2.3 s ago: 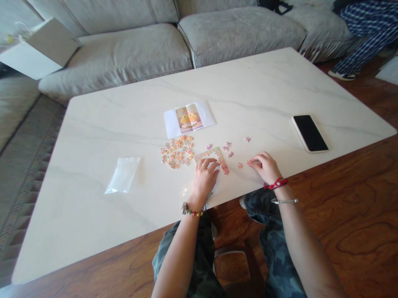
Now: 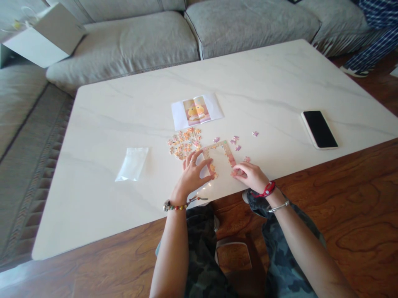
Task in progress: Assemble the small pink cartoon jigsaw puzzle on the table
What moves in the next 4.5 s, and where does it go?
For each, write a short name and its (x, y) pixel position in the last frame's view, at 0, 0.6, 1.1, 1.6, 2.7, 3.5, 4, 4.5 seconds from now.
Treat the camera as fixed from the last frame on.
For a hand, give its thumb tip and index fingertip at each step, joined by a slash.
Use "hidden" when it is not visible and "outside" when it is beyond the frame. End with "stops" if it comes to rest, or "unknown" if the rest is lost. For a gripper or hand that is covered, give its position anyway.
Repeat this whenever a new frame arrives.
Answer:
pink puzzle piece: (248, 159) (248, 159) (248, 159) (248, 159) (236, 160) (233, 163) (237, 156) (241, 157)
pink puzzle piece: (234, 173) (241, 171) (253, 163) (265, 156) hidden hidden hidden hidden
left hand: (212, 176)/(211, 162) (213, 173)/(213, 160) (214, 168)/(215, 158) (214, 163)/(216, 157) (214, 166)/(218, 161) (229, 158)/(230, 157) stops
right hand: (235, 175)/(233, 173) (242, 173)/(240, 170) (248, 163)/(246, 157) (262, 158)/(261, 152) (235, 159)/(238, 159) (235, 166)/(231, 167) (241, 160)/(237, 161) (242, 158)/(242, 158)

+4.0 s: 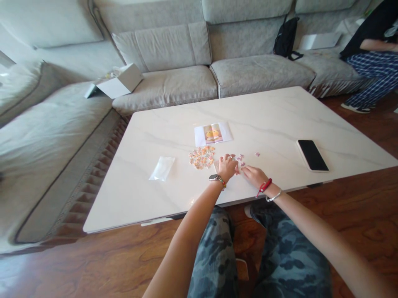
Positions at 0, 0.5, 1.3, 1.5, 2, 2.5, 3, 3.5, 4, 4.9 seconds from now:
pink puzzle piece: (242, 170) (245, 172) (239, 175) (239, 175) (239, 175) (250, 179) stops
pink puzzle piece: hidden hidden hidden hidden (254, 169) (254, 171) (242, 179) (237, 177) (236, 177) (233, 167)
left hand: (236, 170)/(237, 169) (234, 170)/(235, 170) (235, 171)/(236, 171) (236, 172)/(236, 171) (232, 171)/(236, 171) (215, 180)/(216, 174) (220, 186)/(220, 177) unknown
right hand: (244, 173)/(241, 174) (245, 172)/(245, 172) (239, 177)/(238, 177) (239, 177)/(239, 178) (238, 177)/(237, 178) (254, 171)/(254, 171) (244, 182)/(243, 179) (239, 182)/(238, 180) (238, 182)/(236, 180) (233, 170)/(233, 169)

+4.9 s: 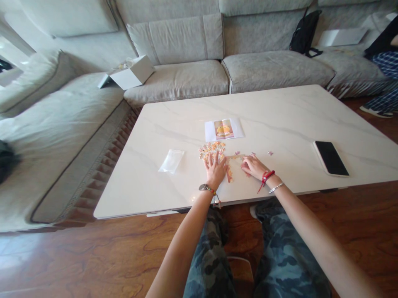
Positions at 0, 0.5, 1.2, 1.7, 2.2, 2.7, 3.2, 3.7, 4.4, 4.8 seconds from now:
pink puzzle piece: (263, 178) (263, 178) (263, 178) (263, 178) (255, 179) (251, 179) (252, 178) (271, 175) stops
pink puzzle piece: (244, 165) (244, 165) (231, 182) (235, 185) (255, 186) (255, 186) (255, 186) (255, 186) (242, 189) (232, 185)
left hand: (226, 167)/(226, 159) (226, 167)/(226, 159) (224, 186)/(229, 179) (223, 184)/(228, 179) (221, 183)/(223, 178) (221, 183)/(223, 178) (221, 183)/(223, 178) (222, 184)/(224, 178) (223, 184)/(226, 179) (223, 185)/(227, 180)
right hand: (243, 167)/(244, 166) (244, 167)/(244, 167) (232, 186)/(233, 185) (235, 187)/(236, 187) (252, 181)/(251, 180) (251, 179)/(251, 178) (253, 178)/(253, 177) (271, 174)/(271, 172) (242, 187)/(243, 187) (232, 185)/(232, 186)

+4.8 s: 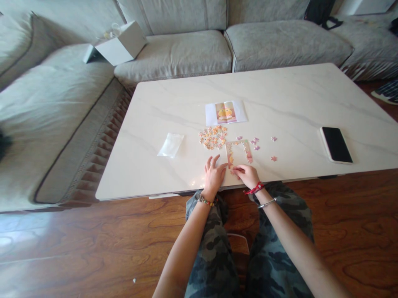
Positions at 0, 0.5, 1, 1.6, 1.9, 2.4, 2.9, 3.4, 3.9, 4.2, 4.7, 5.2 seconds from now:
pink puzzle piece: (274, 158) (274, 158) (274, 158) (274, 158) (274, 158) (274, 158) (273, 159) (273, 163) (266, 165) (252, 166) stops
right hand: (233, 170)/(233, 171) (237, 171)/(235, 170) (232, 172)/(231, 173) (232, 173)/(230, 171) (231, 173)/(229, 173) (231, 173)/(229, 173) (272, 160)/(271, 157) (273, 164)/(273, 162) (265, 166)/(267, 164) (251, 169)/(253, 167) (249, 167)/(251, 166) (252, 166)/(253, 164)

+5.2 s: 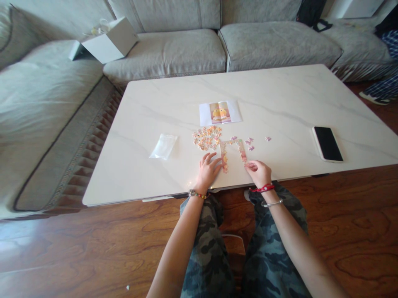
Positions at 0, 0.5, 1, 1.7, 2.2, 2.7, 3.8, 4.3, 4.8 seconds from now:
pink puzzle piece: (246, 165) (254, 161) (246, 167) (245, 167) (246, 166) (246, 165) (253, 159) stops
left hand: (221, 165)/(221, 160) (220, 165)/(221, 160) (219, 165)/(220, 159) (219, 165)/(220, 159) (219, 166)/(221, 159) (220, 166)/(221, 160) (208, 139)/(206, 139) (208, 140)/(205, 140) (207, 140)/(207, 137)
right hand: (246, 166)/(248, 165) (256, 163)/(257, 159) (247, 170)/(245, 166) (247, 169)/(245, 168) (248, 167)/(247, 167) (248, 167)/(247, 166) (255, 161)/(254, 161) (255, 160)/(254, 160) (257, 158)/(256, 156)

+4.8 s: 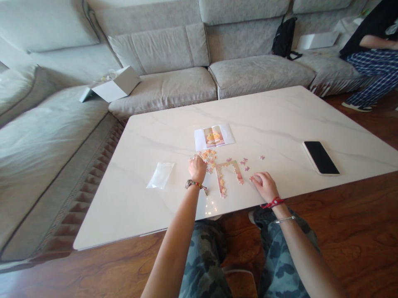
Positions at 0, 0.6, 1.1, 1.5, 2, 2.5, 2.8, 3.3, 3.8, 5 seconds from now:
orange-yellow puzzle piece: hidden (238, 168) (239, 173) (240, 174) (238, 174) (238, 176) (247, 172) (240, 177) (238, 175) (247, 174)
left hand: (203, 164)/(203, 161) (237, 171)/(237, 173) (221, 165)/(222, 165) (223, 165)/(224, 163) (223, 165)/(224, 164) (228, 168)/(230, 166) (239, 172)/(242, 170) (240, 174)/(239, 160) (240, 173)/(239, 159) (246, 176)/(246, 178)
right hand: (254, 179)/(253, 176) (240, 169)/(239, 168) (241, 174)/(240, 174) (244, 174)/(241, 175) (241, 176)/(238, 173) (241, 178)/(238, 176) (248, 174)/(245, 173) (242, 180)/(240, 178) (242, 179)/(238, 180) (249, 176)/(251, 175)

